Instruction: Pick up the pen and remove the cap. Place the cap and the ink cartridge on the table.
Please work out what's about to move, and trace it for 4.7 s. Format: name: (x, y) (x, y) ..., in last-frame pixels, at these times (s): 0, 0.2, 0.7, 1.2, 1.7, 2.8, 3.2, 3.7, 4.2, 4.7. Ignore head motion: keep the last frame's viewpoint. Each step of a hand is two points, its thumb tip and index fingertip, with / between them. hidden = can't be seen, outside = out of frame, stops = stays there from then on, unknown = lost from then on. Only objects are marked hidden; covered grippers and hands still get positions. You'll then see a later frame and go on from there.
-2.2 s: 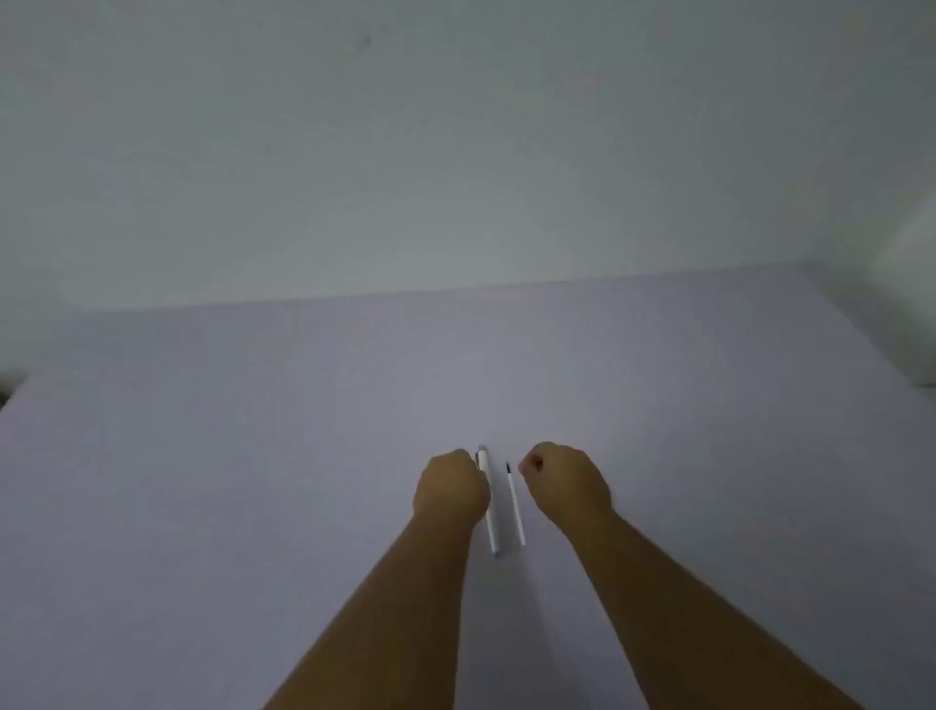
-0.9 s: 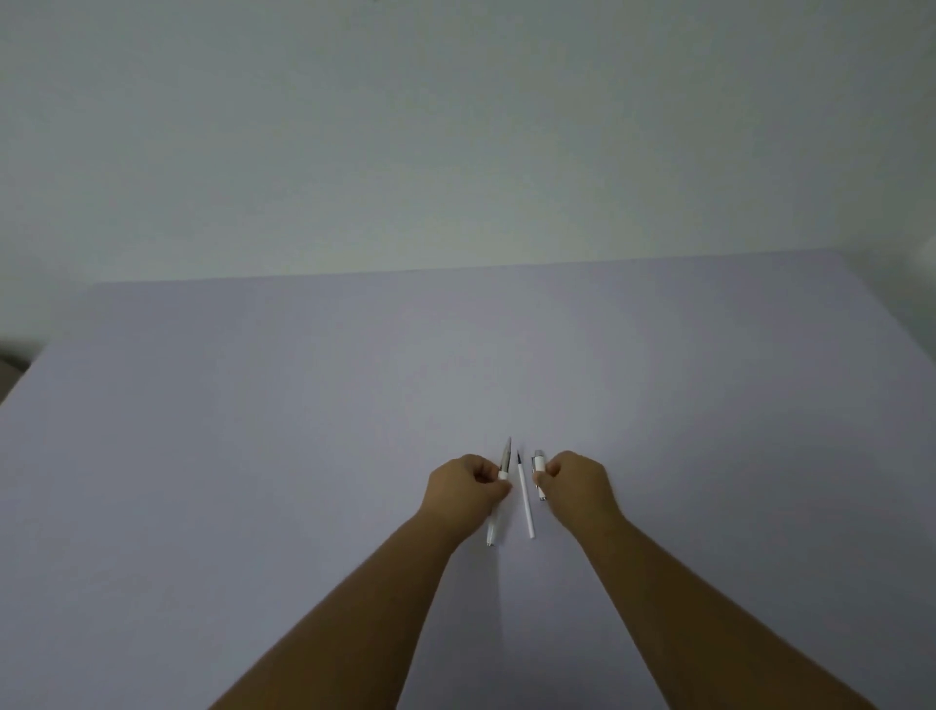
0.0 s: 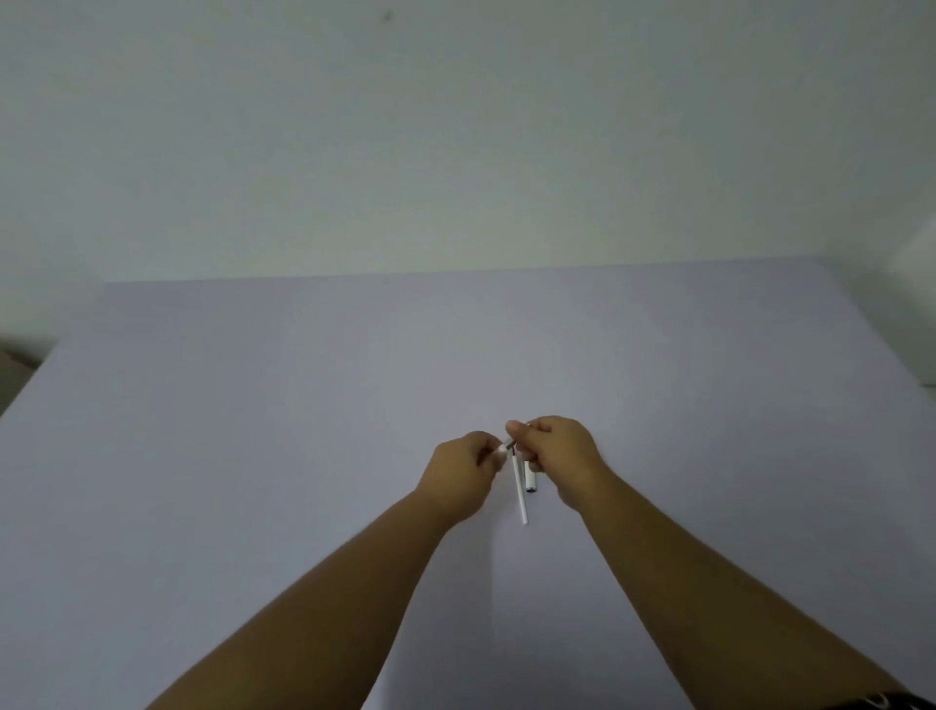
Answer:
white pen barrel: (494, 454) (496, 449) (489, 456) (488, 455) (487, 451) (480, 422) (458, 415) (471, 393) (454, 435) (456, 446)
clear ink cartridge with black ink: hidden hidden hidden hidden hidden hidden (496, 400) (501, 378) (552, 479) (537, 480)
silver pen tip section: (510, 444) (509, 444) (502, 453) (501, 455) (504, 450) (501, 420) (512, 392) (523, 361) hidden hidden
left hand: (498, 447)/(499, 456) (496, 441)/(510, 458) (488, 446)/(488, 465) (486, 447)/(484, 463) (485, 441)/(484, 452) (478, 413)/(477, 428) (486, 400)/(487, 408) (497, 378)/(501, 394) (472, 418)/(474, 427) (471, 436)/(473, 446)
right hand: (507, 423)/(515, 447) (511, 427)/(508, 435) (505, 448)/(507, 451) (506, 452)/(512, 453) (500, 436)/(506, 452) (498, 403)/(502, 418) (520, 391)/(514, 382) (512, 355)/(508, 361) (537, 447)/(551, 459) (531, 441)/(542, 455)

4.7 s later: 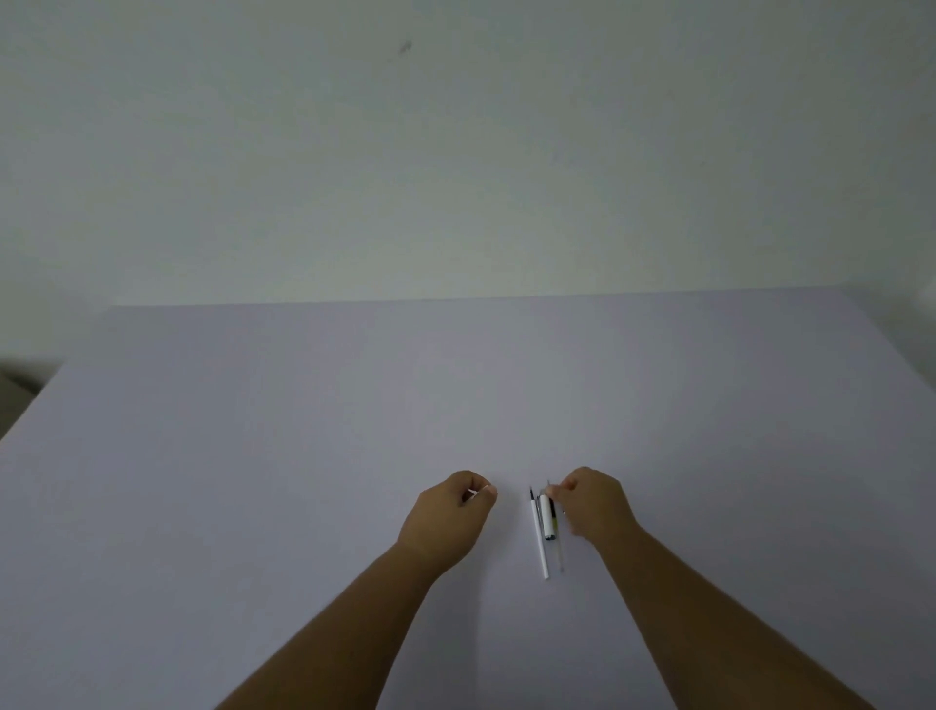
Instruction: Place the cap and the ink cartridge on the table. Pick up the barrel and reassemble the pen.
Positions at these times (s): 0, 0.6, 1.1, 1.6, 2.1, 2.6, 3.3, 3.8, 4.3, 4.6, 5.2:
white pen barrel: (472, 493) (464, 498) (467, 495) (466, 491) (451, 500) (446, 509) (503, 511) (510, 499) (486, 501) (484, 482) (490, 486)
white ink cartridge: (538, 534) (538, 534) (538, 534) (538, 534) (540, 536) (503, 505) (556, 485) (544, 491) (516, 492) (514, 475) (521, 481)
silver pen tip section: hidden hidden hidden hidden hidden hidden (579, 508) (579, 508) (577, 487) (557, 457) (553, 470)
left hand: (488, 483)/(490, 493) (480, 487)/(483, 497) (481, 483)/(484, 494) (482, 480)/(485, 492) (466, 489)/(469, 501) (460, 502)/(467, 507) (521, 506)/(525, 517) (534, 490)/(533, 502) (507, 490)/(509, 502) (503, 476)/(504, 487) (510, 478)/(512, 487)
right hand: (550, 484)/(563, 500) (572, 497)/(572, 484) (577, 500)/(570, 476) (576, 495)/(560, 478) (528, 469)/(539, 467) (515, 455)/(522, 478) (603, 452)/(592, 466) (592, 458)/(587, 475) (581, 489)/(583, 493) (563, 447)/(563, 445) (561, 465)/(561, 459)

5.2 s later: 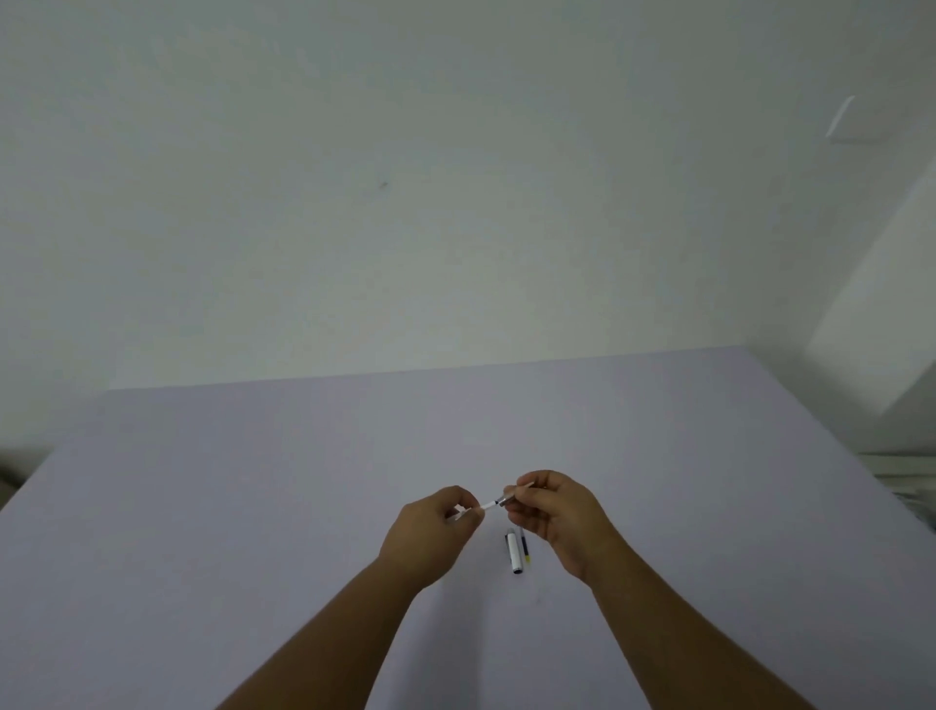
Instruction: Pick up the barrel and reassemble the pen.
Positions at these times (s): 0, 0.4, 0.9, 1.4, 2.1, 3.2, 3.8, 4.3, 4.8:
white pen barrel: (461, 512) (467, 513) (467, 502) (474, 503) (474, 498) (481, 500) stops
silver pen tip section: (510, 495) (492, 505) (491, 499) (498, 499) (497, 498) (504, 500) stops
left hand: (477, 504)/(479, 513) (483, 511)/(481, 517) (484, 498)/(481, 501) (489, 502)/(483, 509) (490, 497)/(484, 503) (498, 497)/(492, 496) (495, 502)/(490, 506) stops
right hand: (517, 491)/(517, 485) (495, 492)/(497, 504) (492, 483)/(494, 494) (495, 475)/(502, 511) (494, 482)/(497, 501) (501, 485)/(507, 501) (499, 495)/(503, 501) (503, 490)/(508, 509) (502, 496)/(505, 508)

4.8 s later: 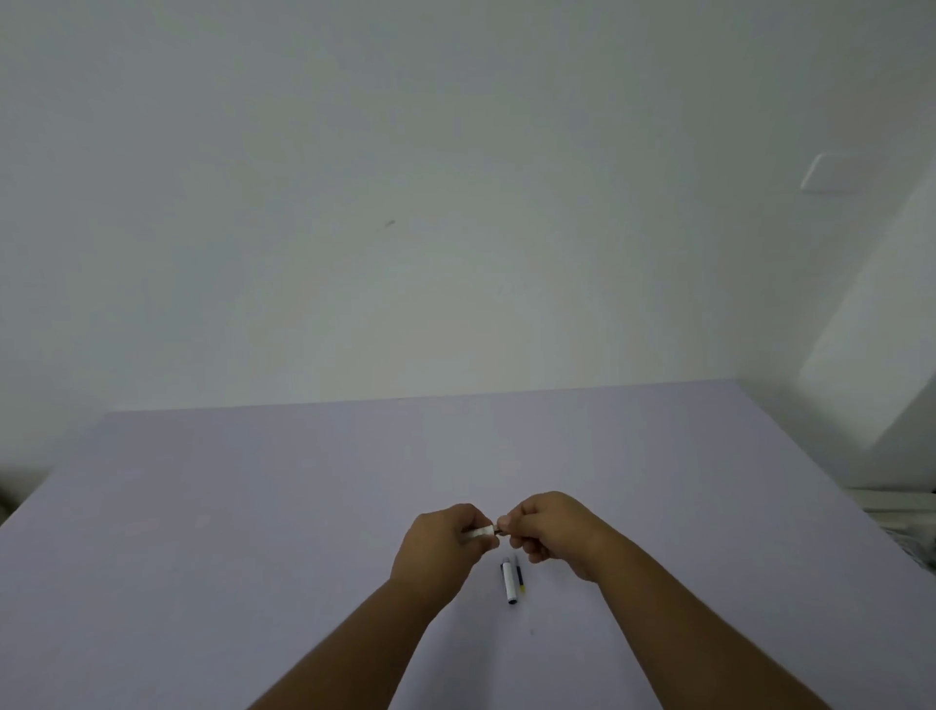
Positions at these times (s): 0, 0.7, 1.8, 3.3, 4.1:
white pen barrel: (477, 533) (460, 572) (494, 586) (495, 607) (500, 610)
white pen cap: (509, 581) (504, 570) (507, 506) (489, 554) (492, 555)
clear ink cartridge with black ink: (522, 590) (522, 590) (522, 590) (530, 572) (515, 573)
silver pen tip section: (500, 530) (466, 520) hidden hidden hidden
left hand: (494, 534)/(488, 536) (468, 550)/(468, 537) (499, 568)/(509, 561) (495, 585)/(490, 581) (498, 588)/(493, 585)
right hand: (497, 523)/(500, 535) (508, 561)/(511, 562) (504, 499)/(502, 500) (541, 589)/(536, 589) (519, 591)/(519, 589)

